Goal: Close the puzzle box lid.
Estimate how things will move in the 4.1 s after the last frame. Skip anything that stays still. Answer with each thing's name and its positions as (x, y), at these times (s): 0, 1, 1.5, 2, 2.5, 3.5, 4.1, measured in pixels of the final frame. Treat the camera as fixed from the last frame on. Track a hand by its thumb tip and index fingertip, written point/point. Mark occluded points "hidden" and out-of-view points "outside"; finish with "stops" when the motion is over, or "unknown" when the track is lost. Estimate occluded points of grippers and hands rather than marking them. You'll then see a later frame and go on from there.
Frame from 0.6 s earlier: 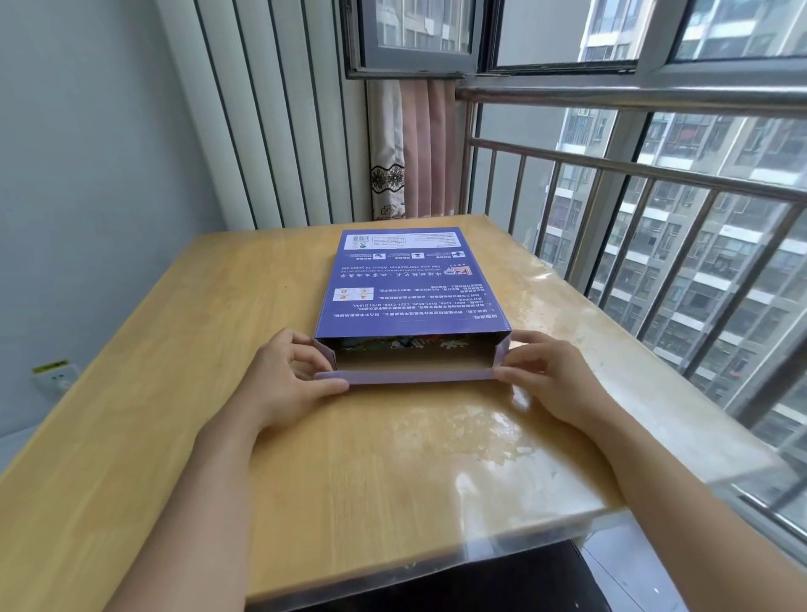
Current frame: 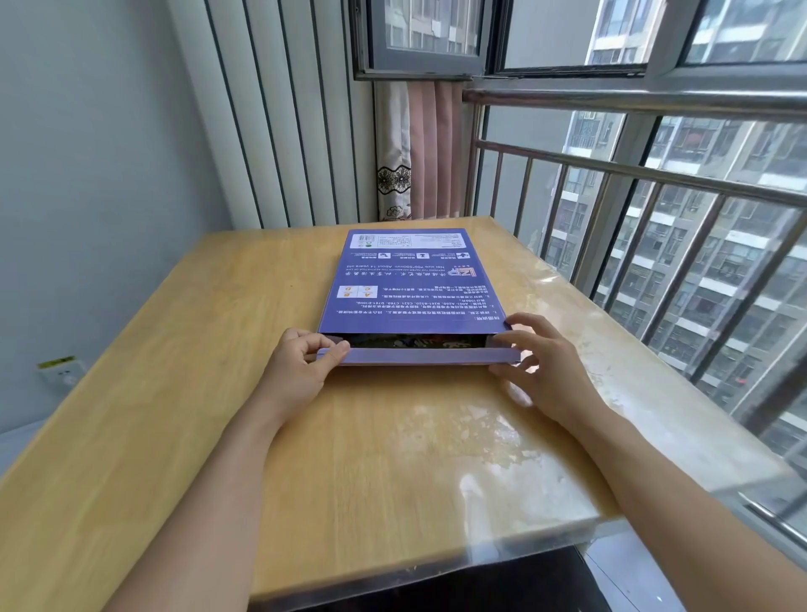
left hand: (345, 345)/(341, 357) (344, 350)/(337, 328) (341, 347)/(332, 339) (337, 338)/(318, 332) (334, 333)/(318, 333) (332, 331)/(318, 330) (330, 335)/(305, 331)
right hand: (497, 372)/(489, 344) (504, 348)/(493, 331) (501, 346)/(492, 335) (500, 346)/(491, 335) (494, 346)/(490, 339) (441, 339)/(438, 346) (445, 341)/(445, 340)

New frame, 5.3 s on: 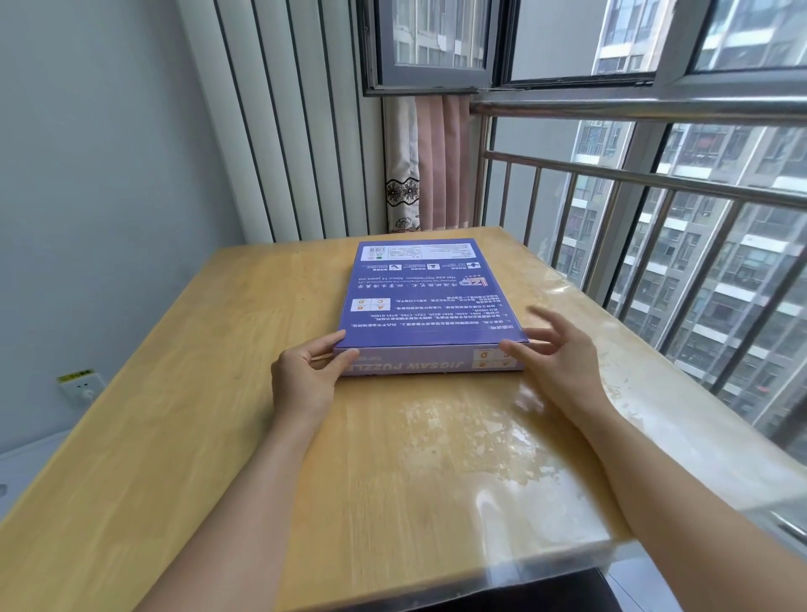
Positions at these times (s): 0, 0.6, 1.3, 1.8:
purple jigsaw puzzle box: (425, 303) (446, 265) (326, 330) (380, 335)
left hand: (355, 349)/(340, 328) (394, 349)/(397, 357) (141, 307)/(192, 312) (303, 395)/(283, 357)
right hand: (503, 341)/(524, 314) (463, 218)/(494, 182) (502, 357)/(462, 333) (503, 339)/(501, 344)

